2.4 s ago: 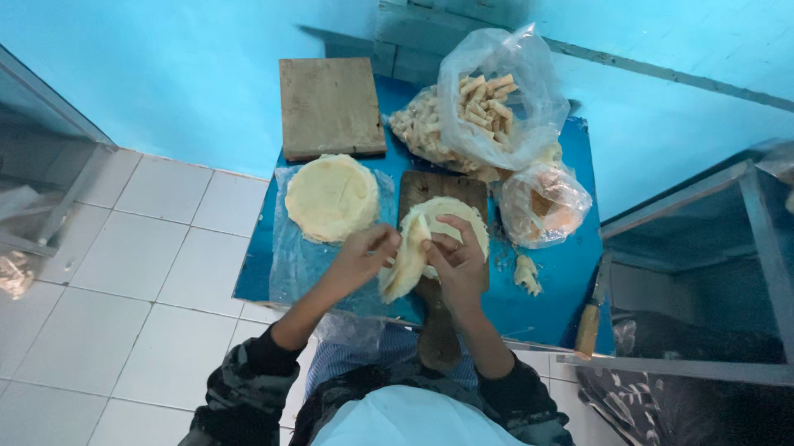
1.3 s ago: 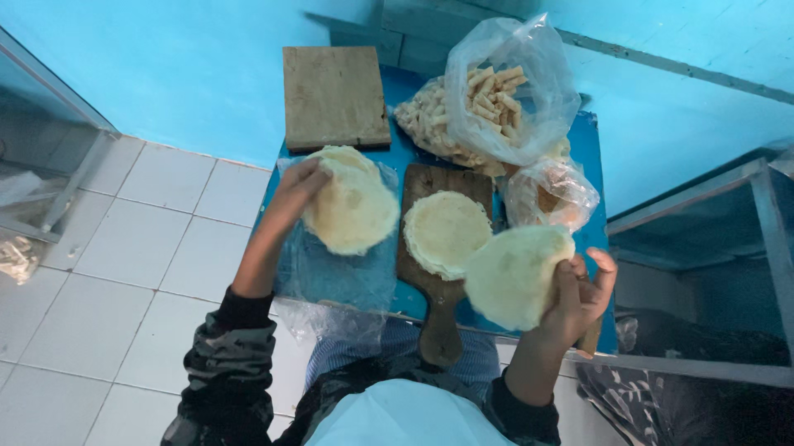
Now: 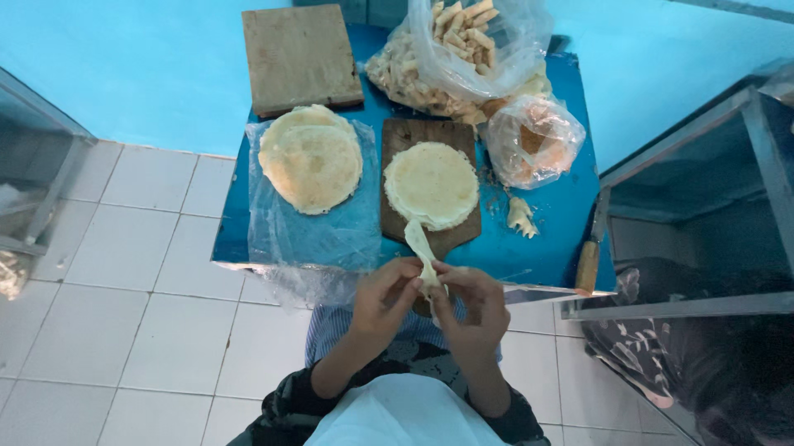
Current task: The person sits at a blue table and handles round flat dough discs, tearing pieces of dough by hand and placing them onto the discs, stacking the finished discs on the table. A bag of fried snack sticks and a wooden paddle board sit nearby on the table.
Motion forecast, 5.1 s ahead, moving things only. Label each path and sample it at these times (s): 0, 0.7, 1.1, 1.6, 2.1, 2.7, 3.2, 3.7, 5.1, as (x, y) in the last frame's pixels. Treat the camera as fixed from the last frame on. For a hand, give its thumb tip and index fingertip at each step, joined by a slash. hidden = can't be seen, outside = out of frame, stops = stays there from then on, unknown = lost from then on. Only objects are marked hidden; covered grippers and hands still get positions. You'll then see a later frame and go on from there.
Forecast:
thin round dough disc: (424, 263) (428, 292) (428, 310) (434, 302) (414, 311) (423, 311) (419, 324) (424, 328) (439, 293)
left hand: (415, 281)/(422, 278) (410, 279)/(405, 283) (427, 316)/(427, 302) (429, 314)/(421, 291) (406, 289)/(411, 295) (432, 307)/(418, 287) (417, 291)/(415, 284) (429, 304)/(417, 299) (424, 304)/(418, 284)
right hand: (436, 290)/(463, 269) (454, 282)/(474, 266) (422, 312)/(450, 262) (445, 295)/(466, 271) (442, 308)/(466, 257) (442, 300)/(457, 275) (440, 301)/(458, 267) (436, 310)/(456, 262) (434, 323)/(494, 251)

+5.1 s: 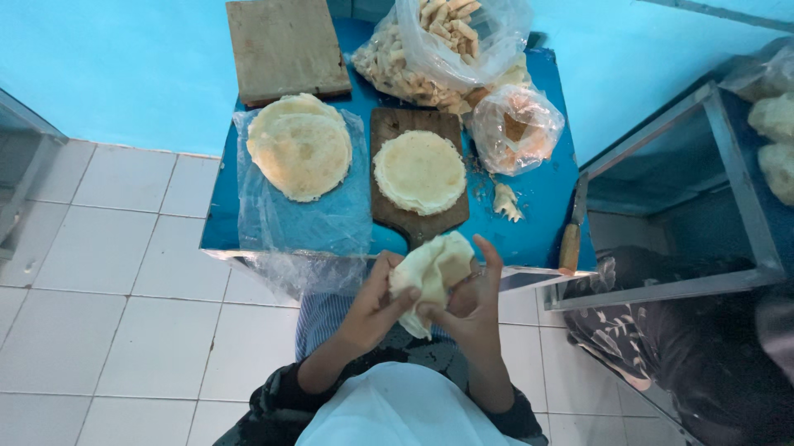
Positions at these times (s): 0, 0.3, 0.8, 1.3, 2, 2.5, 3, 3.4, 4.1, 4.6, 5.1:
thin round dough disc: (429, 279) (420, 277) (419, 271) (411, 278) (452, 314) (478, 303) (520, 288) (546, 248) (486, 221) (526, 209) (466, 139)
thin round dough disc: hidden hidden hidden hidden hidden (398, 302) (373, 286) (306, 238) (342, 217) stops
left hand: (415, 291)/(408, 271) (383, 272)/(376, 253) (383, 258)/(388, 241) (396, 258)/(401, 236) (435, 316)/(435, 300) (371, 294)/(377, 284) (312, 271)/(319, 263) (242, 198)/(257, 201) (489, 250)/(484, 188) (498, 186)/(497, 181) (434, 130)/(433, 126)
right hand: (426, 308)/(481, 236) (453, 301)/(487, 233) (405, 318)/(466, 279) (431, 316)/(461, 294) (466, 305)/(488, 281) (521, 294)/(553, 283) (577, 286)/(601, 280) (593, 229)/(624, 219) (508, 196)/(536, 169) (582, 193)/(622, 155) (505, 152)/(522, 124)

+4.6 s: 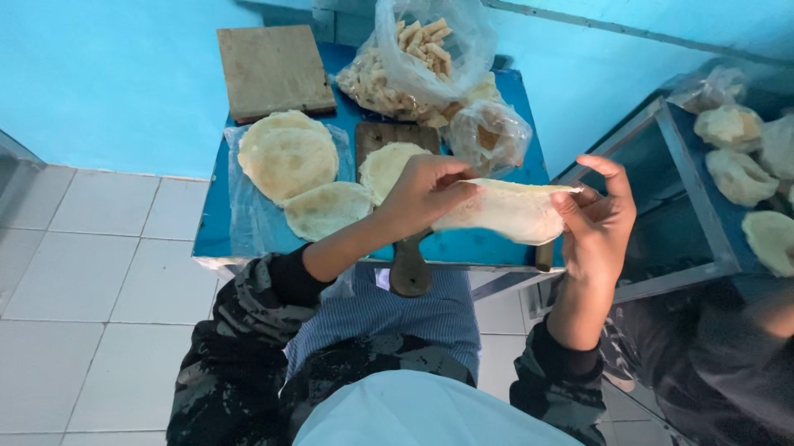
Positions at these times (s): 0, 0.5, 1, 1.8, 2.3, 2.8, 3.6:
thin round dough disc: (502, 209) (445, 150) (408, 182) (404, 174) stops
thin round dough disc: (328, 209) (328, 209) (328, 209) (368, 197) (397, 205) (396, 217) (395, 222)
left hand: (475, 189)/(475, 186) (415, 143)/(413, 139) (382, 194)/(384, 191) (360, 204)/(358, 193) (398, 219)/(387, 199) (400, 240)/(396, 237) (397, 249)/(390, 230)
right hand: (552, 193)/(584, 159) (481, 161)/(495, 135) (444, 213)/(432, 191) (402, 231)/(415, 194) (424, 224)/(439, 200) (417, 239)/(434, 210) (414, 240)/(435, 213)

